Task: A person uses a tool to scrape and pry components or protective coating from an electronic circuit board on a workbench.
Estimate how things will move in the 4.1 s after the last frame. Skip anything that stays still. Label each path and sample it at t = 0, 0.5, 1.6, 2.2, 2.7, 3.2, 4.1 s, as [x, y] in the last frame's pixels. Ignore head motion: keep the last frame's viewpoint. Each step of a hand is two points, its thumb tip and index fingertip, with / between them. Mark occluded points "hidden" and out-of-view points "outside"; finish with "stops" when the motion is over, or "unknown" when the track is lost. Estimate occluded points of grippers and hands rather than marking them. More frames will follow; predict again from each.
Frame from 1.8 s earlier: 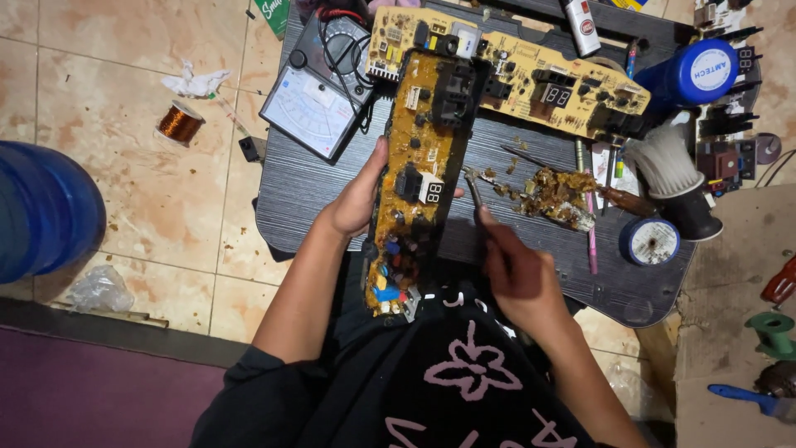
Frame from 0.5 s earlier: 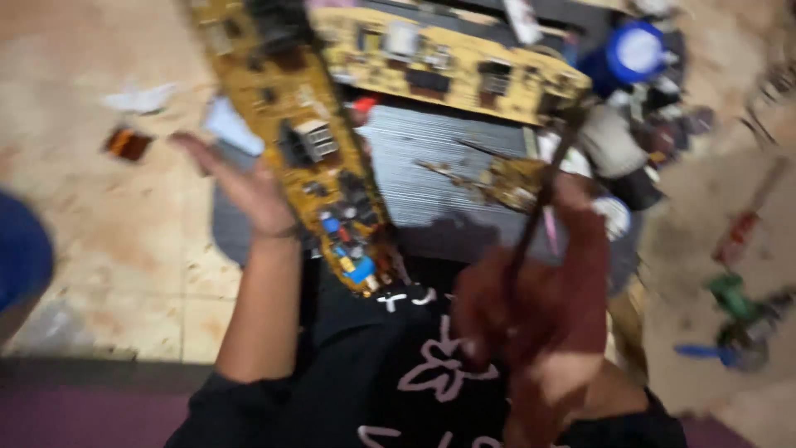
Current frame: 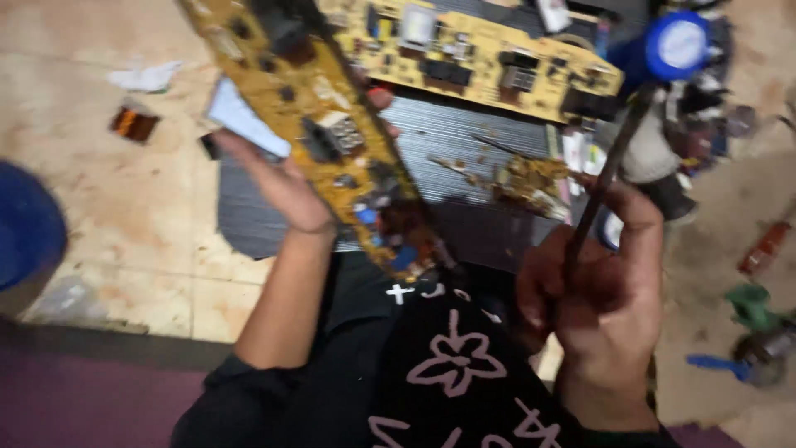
amber-coated circuit board in black tray: [326, 131] [310, 154] [329, 161] [335, 163] [337, 162] [336, 162] [330, 156]
thin metal scraping tool: [603, 193] [526, 262] [471, 239] [473, 254] [474, 255] [466, 251] [462, 248]
left hand: [214, 144]/[336, 67] [236, 171]/[320, 115] [253, 163]/[331, 110] [256, 166]/[340, 115] [260, 154]/[343, 108] [262, 151]/[356, 108] [254, 150]/[347, 95]
right hand: [557, 271]/[595, 193] [518, 274]/[537, 237] [492, 292]/[498, 249] [505, 315]/[492, 277] [500, 310]/[482, 274] [484, 301]/[471, 268] [469, 294]/[453, 273]

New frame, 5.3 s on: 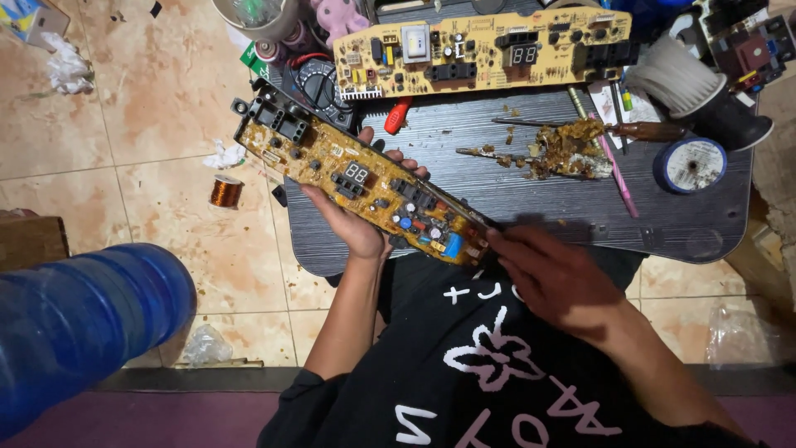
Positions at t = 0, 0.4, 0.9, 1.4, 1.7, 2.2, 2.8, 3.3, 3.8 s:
thin metal scraping tool: [485, 225] [487, 227] [494, 236] [496, 238] [516, 240] [511, 248] [503, 243] [496, 239] [495, 241]
right hand: [504, 262]/[487, 243] [503, 259]/[489, 239] [514, 262]/[503, 244] [520, 271]/[512, 252] [540, 272]/[530, 241] [549, 308]/[525, 261] [528, 285]/[508, 255] [519, 273]/[499, 256] [520, 269]/[502, 249]

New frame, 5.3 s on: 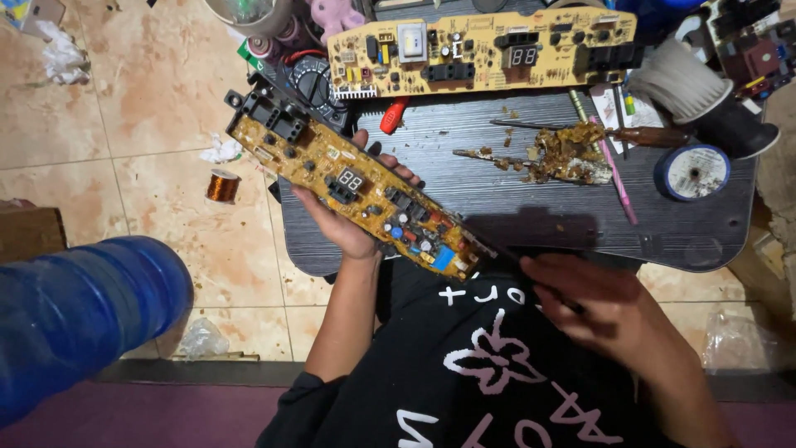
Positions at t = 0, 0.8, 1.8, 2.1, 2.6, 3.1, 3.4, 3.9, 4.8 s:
thin metal scraping tool: [515, 260] [504, 256] [496, 252] [491, 249] [488, 247] [488, 249] [484, 248] [483, 244] [479, 237]
right hand: [542, 306]/[527, 267] [550, 297]/[514, 260] [535, 306]/[509, 262] [533, 303]/[501, 258] [526, 293]/[499, 257] [525, 292]/[498, 252] [526, 288]/[499, 253] [518, 283]/[495, 253] [505, 273]/[485, 242]

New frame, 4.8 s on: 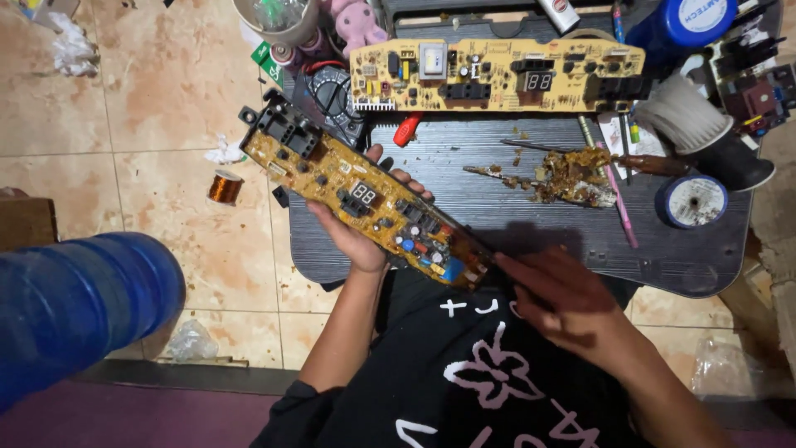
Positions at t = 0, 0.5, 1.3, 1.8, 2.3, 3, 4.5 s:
thin metal scraping tool: [491, 255] [481, 245] [459, 239] [517, 271] [514, 269] [497, 258] [486, 246]
right hand: [515, 292]/[498, 261] [506, 278]/[483, 250] [474, 267]/[463, 238] [554, 313]/[532, 272] [564, 322]/[520, 273] [519, 301]/[502, 261] [512, 297]/[489, 251]

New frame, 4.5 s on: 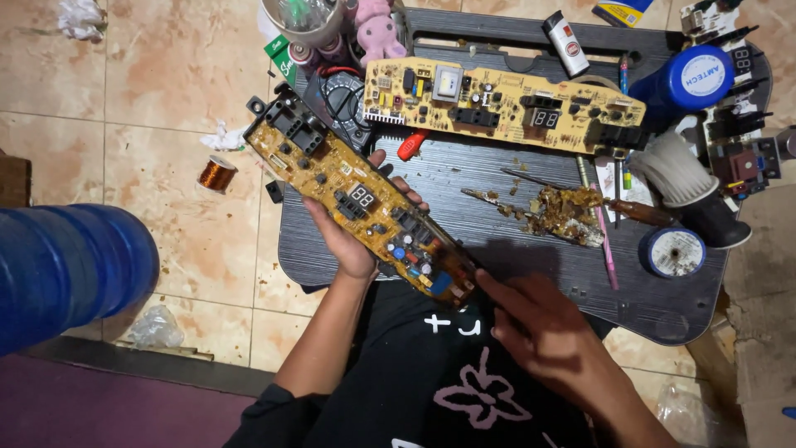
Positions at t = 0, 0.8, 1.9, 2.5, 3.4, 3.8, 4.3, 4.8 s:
thin metal scraping tool: [478, 269] [477, 266] [492, 283] [484, 275] [475, 266] [478, 271] [493, 280] [501, 291]
right hand: [496, 323]/[481, 274] [496, 305]/[482, 272] [525, 347]/[499, 288] [507, 325]/[485, 278] [496, 305]/[481, 270] [503, 301]/[484, 276] [516, 317]/[505, 282] [544, 349]/[510, 296]

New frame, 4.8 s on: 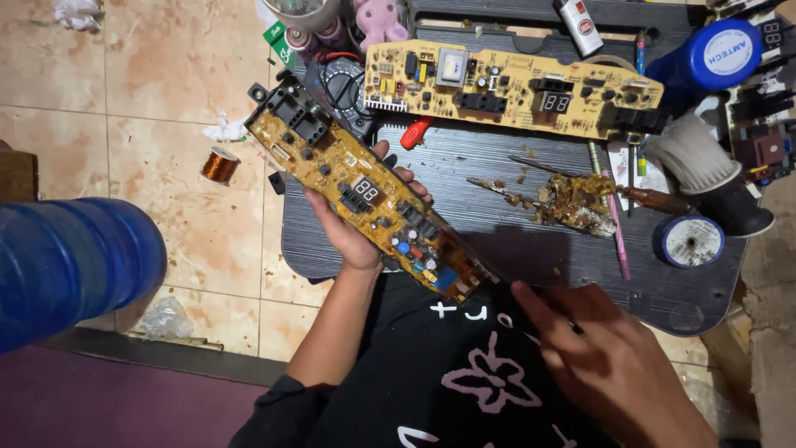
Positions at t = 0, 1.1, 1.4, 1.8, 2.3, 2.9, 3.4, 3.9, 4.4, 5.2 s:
thin metal scraping tool: [507, 283] [490, 270] [485, 263] [479, 257] [476, 254] [472, 247] [460, 240] [455, 236] [468, 235] [500, 268]
left hand: [307, 192]/[387, 147] [309, 199]/[389, 152] [305, 194]/[383, 149] [303, 194]/[380, 146] [301, 192]/[378, 147] [301, 193]/[378, 146] [302, 193]/[376, 148] [302, 192]/[377, 148] [304, 187]/[363, 139] [302, 195]/[380, 143]
right hand: [553, 342]/[517, 289] [529, 331]/[493, 270] [507, 322]/[487, 263] [498, 303]/[481, 259] [495, 300]/[476, 258] [504, 308]/[474, 252] [487, 284]/[464, 247] [482, 271]/[464, 237] [500, 274]/[487, 237] [530, 329]/[513, 276]

